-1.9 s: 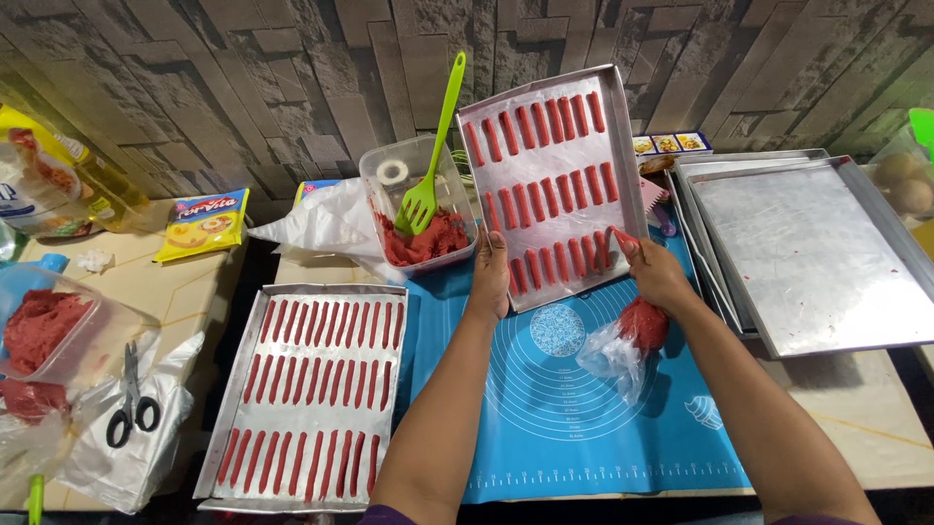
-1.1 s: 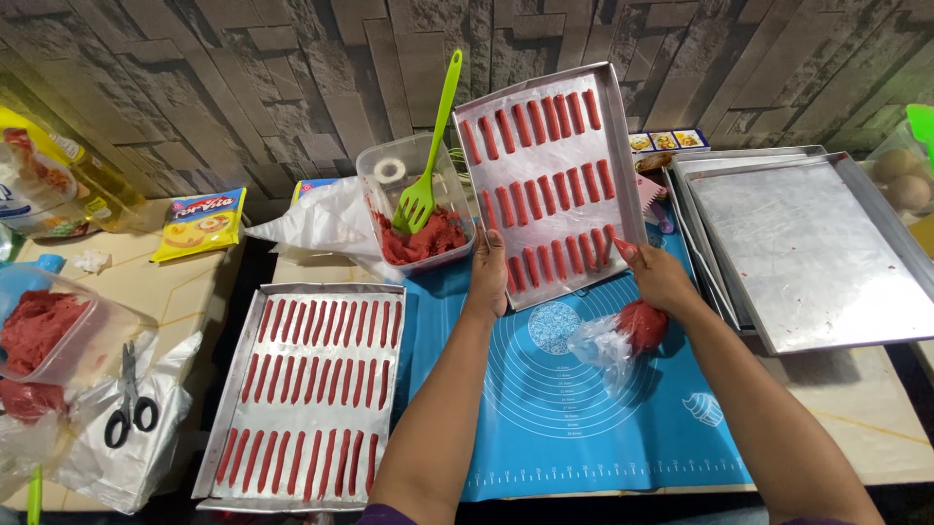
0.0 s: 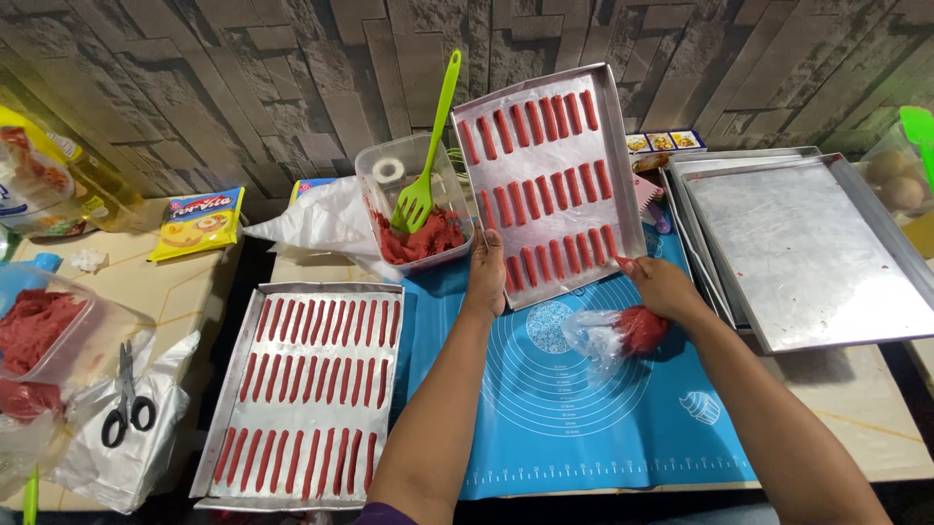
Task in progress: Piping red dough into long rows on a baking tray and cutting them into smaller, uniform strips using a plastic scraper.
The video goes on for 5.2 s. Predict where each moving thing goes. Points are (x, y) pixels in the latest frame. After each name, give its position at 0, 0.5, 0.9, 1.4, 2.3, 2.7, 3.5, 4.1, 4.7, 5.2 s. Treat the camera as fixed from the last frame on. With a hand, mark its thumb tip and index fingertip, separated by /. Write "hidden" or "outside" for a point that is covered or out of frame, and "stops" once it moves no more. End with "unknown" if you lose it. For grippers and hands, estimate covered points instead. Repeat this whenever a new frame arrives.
plastic piping bag of red dough: (633, 328) (631, 329) (635, 332) (630, 333) (639, 326) (639, 326) (642, 328) (642, 329) (642, 341) (647, 360)
right hand: (623, 262)/(627, 276) (619, 266)/(625, 287) (632, 281)/(640, 290) (641, 262)/(643, 266) (639, 249)/(645, 256) (642, 254)/(644, 259) (647, 258)/(646, 270) (647, 262)/(645, 273) (638, 285)/(646, 298) (625, 328)/(626, 325)

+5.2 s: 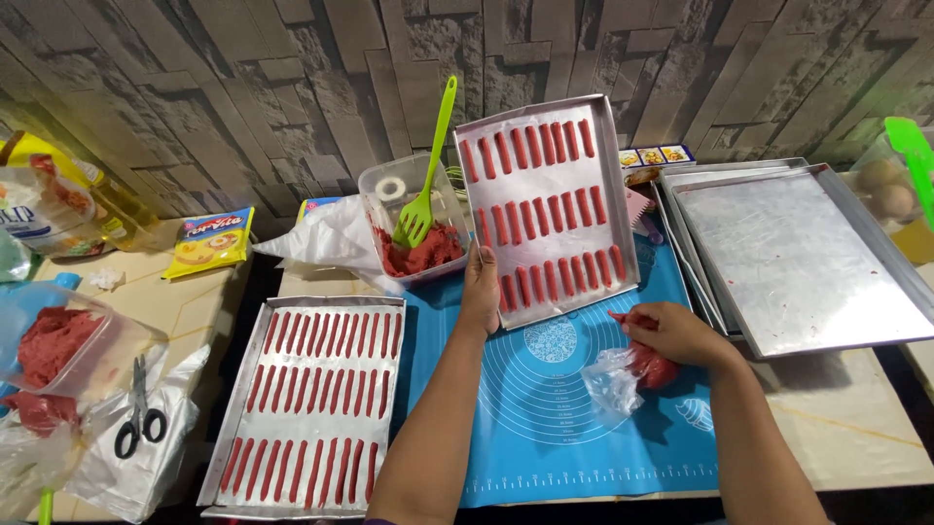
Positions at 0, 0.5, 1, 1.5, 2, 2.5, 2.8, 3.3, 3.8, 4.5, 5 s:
pink serrated plastic scraper: (636, 204) (636, 204) (643, 198) (652, 190) (640, 235) (616, 241) (610, 244) (599, 242) (594, 244) (603, 281) (596, 281)
left hand: (481, 251)/(479, 230) (486, 248)/(486, 221) (486, 243)/(491, 220) (511, 231)/(494, 227) (500, 223)/(502, 219) (498, 220)/(495, 217) (496, 224)/(496, 217) (491, 232)/(492, 222) (491, 233)/(493, 223) (492, 234)/(497, 224) (494, 230)/(499, 218)
right hand: (619, 334)/(621, 332) (648, 204)/(652, 187) (639, 194)/(639, 180) (686, 183)/(701, 168) (650, 233)/(664, 226) (658, 248)/(632, 239) (662, 251)/(630, 244) (648, 255)/(619, 248) (639, 257)/(612, 249) (639, 282)/(622, 273) (626, 281)/(613, 272)

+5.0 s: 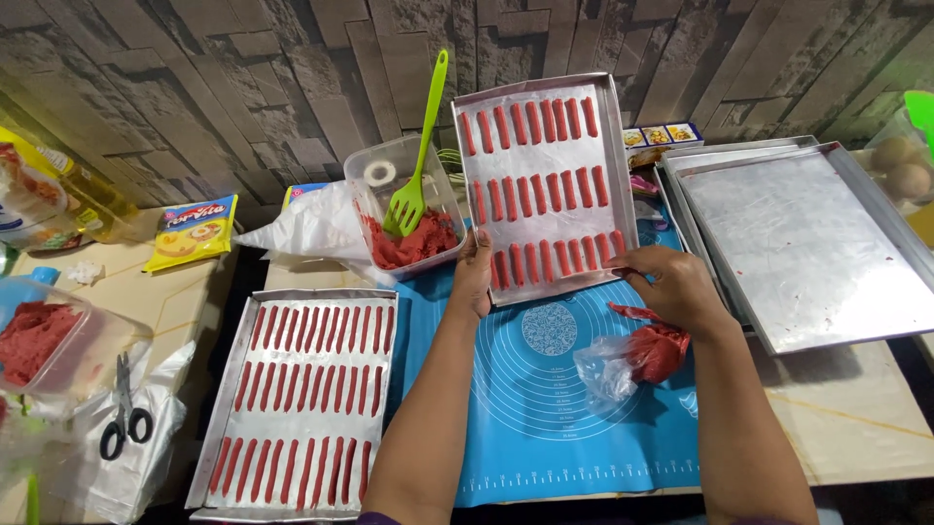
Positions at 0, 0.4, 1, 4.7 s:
metal baking tray with red dough strips: (544, 190) (544, 189) (545, 188) (573, 242)
pink serrated plastic scraper: (595, 277) (608, 270) (625, 267) (681, 219)
left hand: (487, 222)/(492, 207) (485, 225)/(492, 213) (480, 232)/(484, 219) outside
right hand: (627, 275)/(614, 265) (648, 267)/(629, 255) (658, 260)/(634, 252) (700, 226)/(702, 205)

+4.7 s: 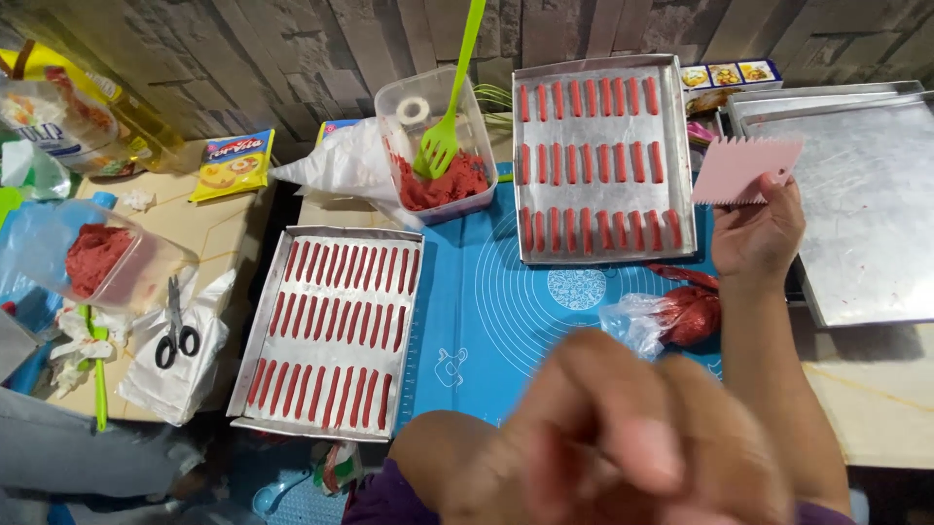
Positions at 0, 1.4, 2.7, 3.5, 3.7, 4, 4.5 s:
pink serrated plastic scraper: (743, 171) (596, 235) (550, 240) (552, 211) (551, 210) (537, 209) (556, 228)
left hand: (521, 455)/(651, 470) (515, 213)/(512, 191) (522, 213)/(518, 192) stops
right hand: (764, 179)/(771, 155) (622, 234)/(608, 218) (571, 238)/(561, 226) (584, 212)/(564, 209) (586, 212)/(568, 208) (570, 204)/(552, 201) (575, 222)/(570, 213)

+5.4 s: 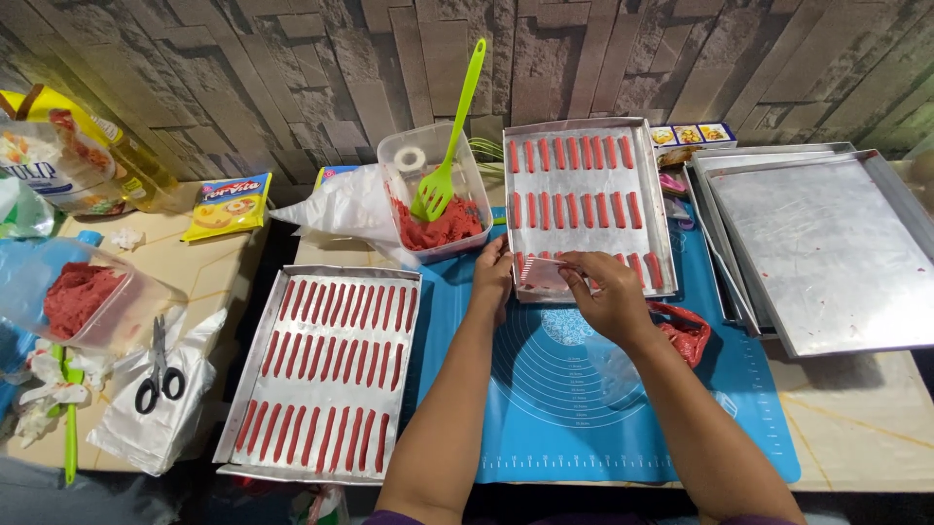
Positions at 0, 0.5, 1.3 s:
pink serrated plastic scraper: (546, 273) (629, 216) (705, 214)
right hand: (566, 271)/(559, 262) (658, 218)/(657, 219) (713, 232)/(727, 208)

